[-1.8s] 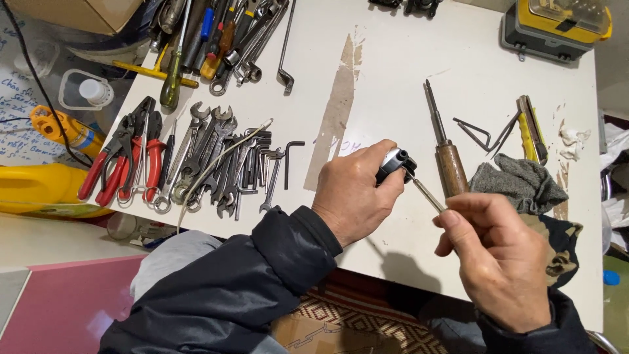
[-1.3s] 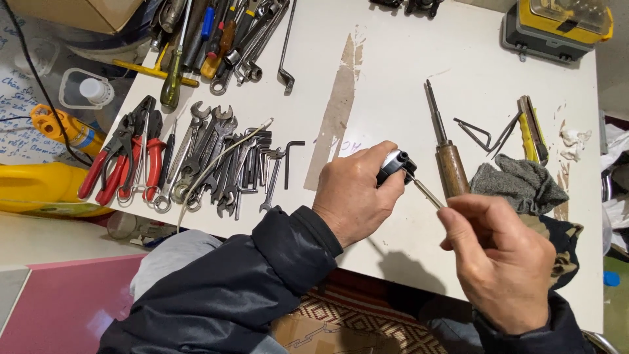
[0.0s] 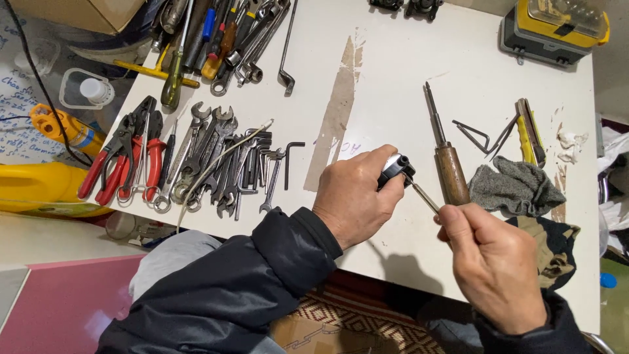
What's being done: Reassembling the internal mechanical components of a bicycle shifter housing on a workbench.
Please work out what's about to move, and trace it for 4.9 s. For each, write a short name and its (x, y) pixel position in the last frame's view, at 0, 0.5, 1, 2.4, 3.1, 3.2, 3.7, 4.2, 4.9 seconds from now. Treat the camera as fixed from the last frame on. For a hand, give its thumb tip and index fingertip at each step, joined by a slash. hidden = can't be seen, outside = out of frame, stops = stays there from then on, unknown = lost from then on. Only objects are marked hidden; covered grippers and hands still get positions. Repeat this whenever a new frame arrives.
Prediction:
black and silver bicycle shifter: (395, 169) (395, 168) (395, 168) (396, 171) (395, 172) (398, 172) (400, 172) (403, 167) (414, 165)
small screwdriver with translucent yellowish handle: (437, 209) (438, 208) (440, 213) (442, 215) (436, 212) (440, 215) (440, 212) (445, 209) (451, 205)
left hand: (398, 176)/(395, 155) (400, 175)/(396, 156) (399, 173)/(396, 154) (401, 177)/(397, 156) (400, 179)/(395, 156) (403, 181)/(399, 159) (403, 180)/(401, 154) (410, 175)/(404, 154) (419, 172)/(417, 149)
right hand: (446, 211)/(439, 236) (444, 218)/(439, 218) (427, 220)/(444, 216) (436, 216)/(447, 212) (441, 223)/(436, 214) (449, 215)/(437, 215) (450, 215)/(435, 209) (455, 213)/(446, 203) (450, 220)/(456, 219)

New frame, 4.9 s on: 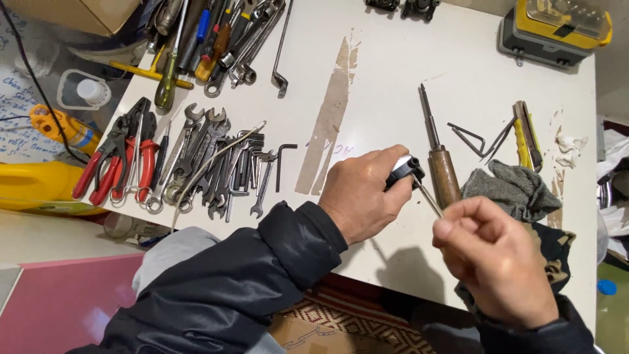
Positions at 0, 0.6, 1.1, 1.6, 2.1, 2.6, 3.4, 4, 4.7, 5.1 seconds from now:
black and silver bicycle shifter: (403, 170) (394, 168) (396, 168) (392, 169) (387, 179) (373, 183) (368, 188) stops
small screwdriver with translucent yellowish handle: (438, 211) (431, 209) (435, 212) (430, 213) (425, 219) (424, 228) (412, 230) (409, 227) (406, 225) (403, 224)
left hand: (408, 177)/(406, 154) (398, 175)/(396, 153) (400, 174)/(396, 155) (394, 176)/(388, 175) (391, 186)/(392, 170) (380, 188)/(378, 172) (374, 195)/(371, 183) (376, 194)/(374, 175) (372, 192)/(371, 178) (373, 192)/(371, 170)
right hand: (437, 227)/(443, 226) (438, 214)/(438, 223) (446, 208)/(432, 217) (432, 221)/(435, 214) (433, 227)/(426, 234) (419, 234)/(427, 226) (418, 230)/(406, 223) (416, 223)/(406, 233) (413, 225)/(404, 235) (409, 231)/(401, 228)

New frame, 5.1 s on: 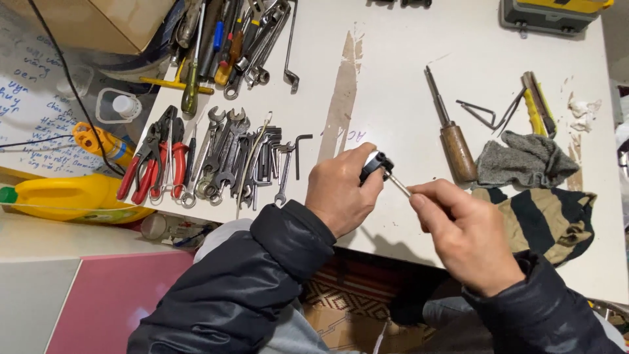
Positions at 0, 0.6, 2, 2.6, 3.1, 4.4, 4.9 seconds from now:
black and silver bicycle shifter: (375, 165) (375, 166) (402, 164) (397, 154) (397, 156) (395, 154) (395, 162)
small screwdriver with translucent yellowish handle: (410, 195) (411, 194) (449, 152) (437, 197) (432, 196) (425, 196) (422, 201)
left hand: (379, 168)/(376, 149) (378, 169)/(377, 154) (400, 172)/(409, 155) (393, 166)/(407, 148) (394, 168)/(405, 149) (387, 169)/(385, 139) (385, 177)/(386, 150)
right hand: (416, 200)/(409, 199) (414, 202)/(412, 201) (454, 160)/(439, 141) (434, 202)/(429, 185) (430, 199)/(426, 183) (420, 206)/(424, 201) (423, 208)/(422, 204)

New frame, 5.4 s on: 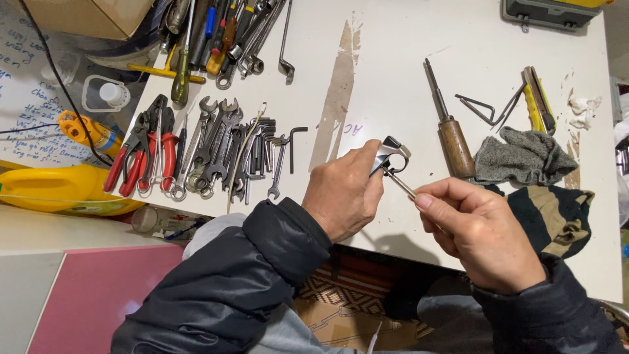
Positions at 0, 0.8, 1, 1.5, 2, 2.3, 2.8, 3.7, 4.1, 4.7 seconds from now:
black and silver bicycle shifter: (389, 157) (389, 161) (389, 158) (387, 164) (385, 160) (384, 161) (382, 157) (361, 158) (364, 153) (394, 144)
small screwdriver with translucent yellowish handle: (415, 198) (417, 201) (417, 199) (420, 197) (412, 200) (413, 198) (409, 193) (408, 189) (406, 187) hidden
left hand: (379, 173)/(379, 141) (375, 177)/(377, 145) (376, 173)/(376, 142) (377, 177)/(378, 152) (374, 175)/(374, 145) (374, 174)/(377, 149) (374, 171)/(371, 142) (344, 123)/(374, 146) (349, 134)/(376, 143) (392, 155)/(393, 125)
right hand: (419, 200)/(415, 204) (420, 208)/(418, 211) (422, 202)/(423, 211) (424, 207)/(424, 195) (421, 205)/(417, 213) (418, 207)/(415, 203) (413, 200)/(412, 200) (415, 195)/(417, 192) (412, 195)/(416, 192) (383, 181)/(415, 116)

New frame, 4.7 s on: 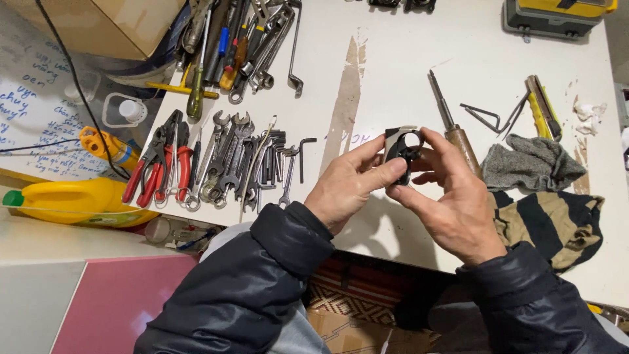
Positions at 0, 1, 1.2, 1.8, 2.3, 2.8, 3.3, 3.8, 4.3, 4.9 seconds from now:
black and silver bicycle shifter: (402, 153) (403, 159) (399, 160) (406, 167) (407, 186) (401, 196) (399, 199) (404, 194) stops
left hand: (401, 163)/(400, 135) (399, 170)/(399, 141) (393, 163)/(394, 144) (393, 162)/(398, 152) (394, 165)/(406, 165) (401, 169)/(412, 181) (406, 169)/(409, 190) (407, 171)/(425, 187) (403, 168)/(421, 190) (397, 160)/(412, 199)
right hand: (393, 189)/(422, 126) (407, 198)/(422, 131) (404, 197)/(420, 139) (398, 193)/(412, 159) (437, 166)/(401, 157) (425, 189)/(410, 157) (423, 198)/(412, 170) (434, 174)/(423, 176) (430, 173)/(424, 187) (426, 174)/(416, 181)

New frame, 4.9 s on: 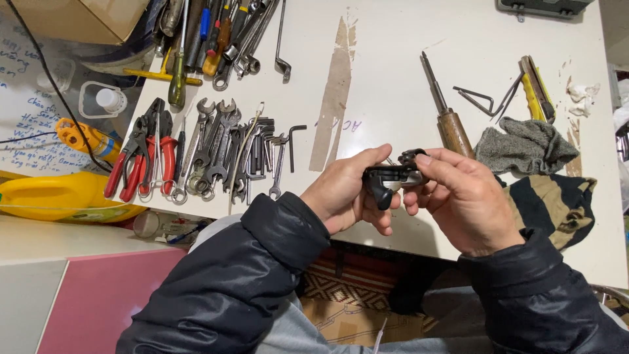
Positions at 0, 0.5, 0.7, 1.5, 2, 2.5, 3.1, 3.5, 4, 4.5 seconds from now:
black and silver bicycle shifter: (393, 176) (393, 175) (392, 180) (391, 180) (396, 189) (401, 168) (410, 157) (408, 156) (401, 161) (399, 162)
left hand: (389, 146)/(405, 186) (393, 149)/(406, 170) (398, 153)/(403, 181) (395, 147)/(403, 180) (403, 158)/(407, 190) (380, 122)/(402, 181) (408, 173)/(410, 168) (410, 168)/(409, 175) (400, 173)/(397, 182) (401, 173)/(397, 178)
right hand: (419, 159)/(409, 166) (418, 168)/(407, 142) (413, 178)/(405, 152) (411, 180)/(405, 159) (410, 188)/(404, 168) (412, 188)/(415, 160) (407, 187)/(435, 159) (404, 185)/(435, 161) (394, 190)/(419, 168) (394, 190)/(415, 171)

